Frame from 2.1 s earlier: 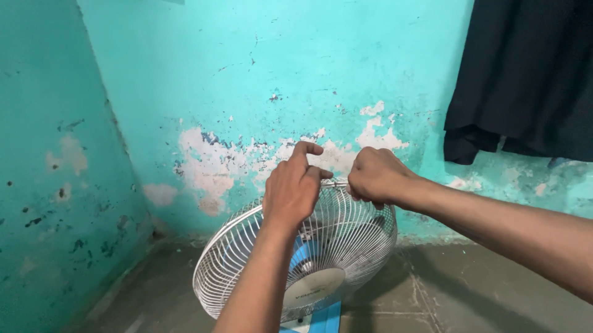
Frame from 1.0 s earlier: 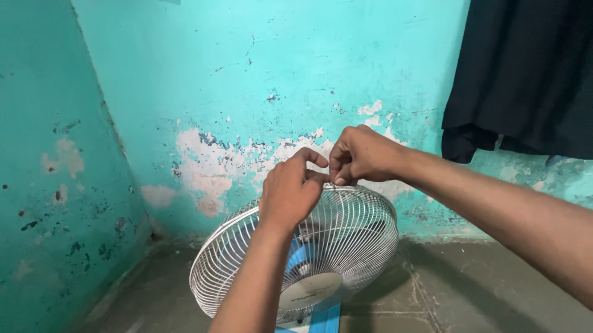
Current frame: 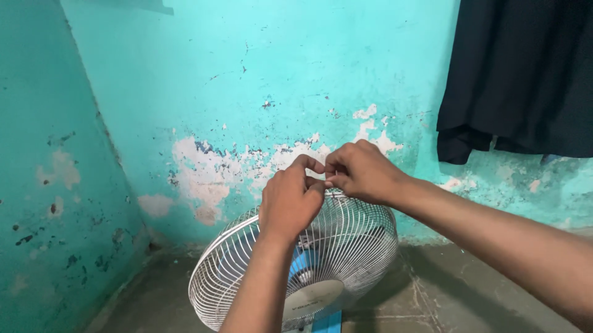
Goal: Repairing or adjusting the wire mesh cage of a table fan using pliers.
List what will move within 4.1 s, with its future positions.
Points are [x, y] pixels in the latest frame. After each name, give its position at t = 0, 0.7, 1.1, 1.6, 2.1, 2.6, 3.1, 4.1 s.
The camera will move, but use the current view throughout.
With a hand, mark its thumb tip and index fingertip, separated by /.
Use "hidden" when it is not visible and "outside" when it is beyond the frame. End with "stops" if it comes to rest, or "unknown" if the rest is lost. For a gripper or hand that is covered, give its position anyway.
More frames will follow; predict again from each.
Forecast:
red-handled pliers: hidden hidden hidden outside outside [411, 222] [393, 206] [392, 207]
left hand: [317, 183]/[319, 171] [308, 195]/[325, 177] [322, 197]/[327, 182] [318, 194]/[328, 184] [321, 199]/[328, 184] [320, 182]/[330, 180] stops
right hand: [334, 180]/[332, 176] [354, 220]/[351, 197] [390, 253]/[393, 246] outside outside [451, 261]/[409, 213] [435, 232]/[399, 207] [437, 250]/[405, 217]

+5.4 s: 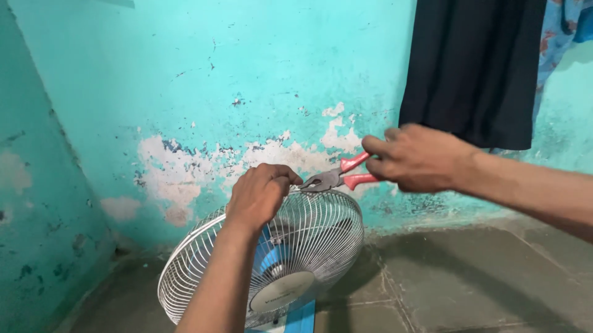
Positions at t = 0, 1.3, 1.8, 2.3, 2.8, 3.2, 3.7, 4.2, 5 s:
red-handled pliers: [356, 172] [358, 177] [358, 176] [370, 206] [362, 244] [363, 175] [359, 177] [365, 201] [369, 218]
right hand: [401, 180]/[380, 162] [387, 179]/[383, 163] [389, 180]/[394, 172] [413, 227]/[395, 211] [396, 277]/[385, 277] [400, 174]/[392, 165] [389, 174]/[393, 164] [402, 220]/[390, 210] [417, 255]/[385, 234]

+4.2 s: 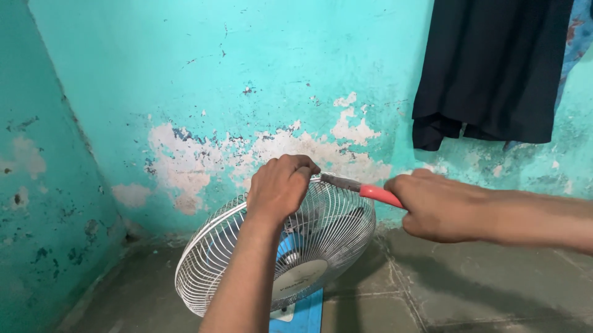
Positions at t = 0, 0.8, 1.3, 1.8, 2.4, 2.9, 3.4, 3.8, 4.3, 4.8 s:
red-handled pliers: [378, 193] [383, 211] [382, 176] [380, 215] [383, 273] [381, 197] [381, 190] [377, 198] [372, 199] [380, 209]
left hand: [306, 170]/[315, 174] [305, 170]/[315, 175] [306, 172]/[317, 176] [306, 177]/[315, 175] [309, 172]/[314, 171] [307, 173]/[315, 171] [304, 169]/[314, 172] [303, 138]/[320, 177] stops
right hand: [416, 214]/[404, 203] [432, 249]/[398, 227] [423, 218]/[400, 202] [423, 252]/[399, 239] [436, 303]/[384, 284] [430, 223]/[408, 204] [429, 221]/[411, 194] [418, 236]/[406, 204] [410, 232]/[397, 197] [408, 244]/[383, 222]

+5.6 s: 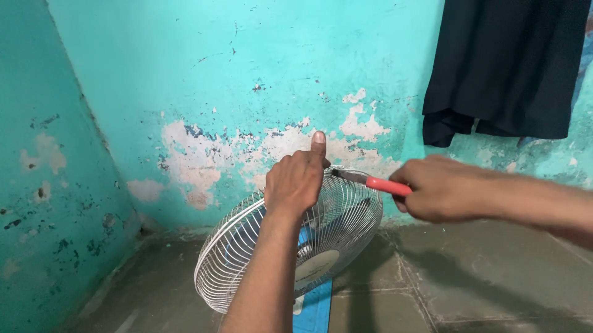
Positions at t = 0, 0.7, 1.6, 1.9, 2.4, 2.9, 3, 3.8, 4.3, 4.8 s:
red-handled pliers: [385, 186] [385, 168] [395, 189] [392, 186] [385, 182] [392, 163] [394, 175] [400, 193] stops
left hand: [318, 135]/[327, 171] [320, 137]/[325, 171] [322, 138]/[328, 170] [322, 137]/[327, 170] stops
right hand: [411, 203]/[411, 210] [426, 181]/[425, 165] [429, 205]/[417, 206] [431, 206]/[412, 209] [407, 200]/[407, 204] [445, 170]/[447, 162] [438, 190]/[437, 185] [434, 225]/[436, 224] [432, 230]/[425, 229] [430, 225]/[406, 219]

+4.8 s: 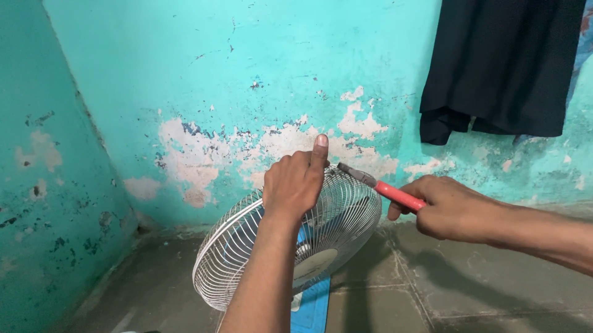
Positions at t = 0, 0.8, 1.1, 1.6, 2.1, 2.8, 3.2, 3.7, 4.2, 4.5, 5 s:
red-handled pliers: [393, 193] [389, 196] [390, 195] [386, 191] [382, 195] [393, 196] [392, 202] [393, 201] [377, 223] [393, 216] [400, 183]
left hand: [321, 138]/[321, 171] [321, 138]/[320, 172] [323, 140]/[320, 171] [324, 143]/[316, 171] [324, 143]/[315, 170] [321, 145]/[320, 168] [324, 145]/[316, 171] [327, 144]/[318, 171] [327, 145]/[318, 169] [324, 142]/[319, 172] [327, 176]/[318, 158]
right hand: [422, 222]/[399, 217] [421, 224]/[402, 218] [424, 222]/[403, 217] [420, 216]/[403, 215] [417, 231]/[420, 219] [432, 231]/[438, 221] [428, 231]/[426, 226] [430, 243]/[424, 233] [427, 261]/[415, 253] [427, 264]/[421, 260] [439, 216]/[405, 177]

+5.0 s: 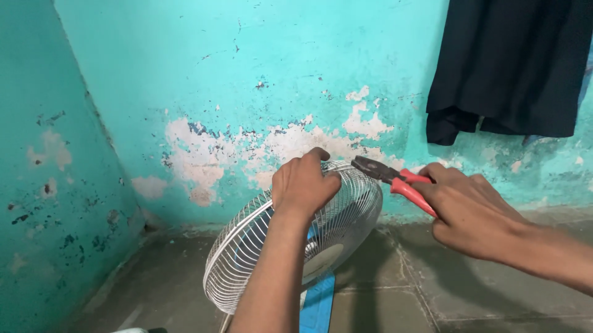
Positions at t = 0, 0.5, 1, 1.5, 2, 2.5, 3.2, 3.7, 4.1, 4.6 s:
red-handled pliers: [406, 185] [401, 182] [396, 181] [394, 195] [395, 200] [403, 207] [405, 207] [396, 199] [391, 191] [393, 188]
left hand: [332, 177]/[324, 158] [323, 180]/[328, 165] [322, 184]/[329, 166] [322, 185]/[330, 166] [330, 181]/[329, 168] [336, 179]/[328, 174] [329, 163]/[322, 170] [327, 162]/[324, 166] stops
right hand: [444, 219]/[411, 179] [444, 211]/[413, 175] [427, 196]/[410, 174] [428, 215]/[411, 203] [425, 229]/[404, 219] [431, 238]/[407, 223] [436, 239]/[403, 210] [438, 230]/[399, 196] [437, 219]/[407, 190] [438, 223]/[434, 202]

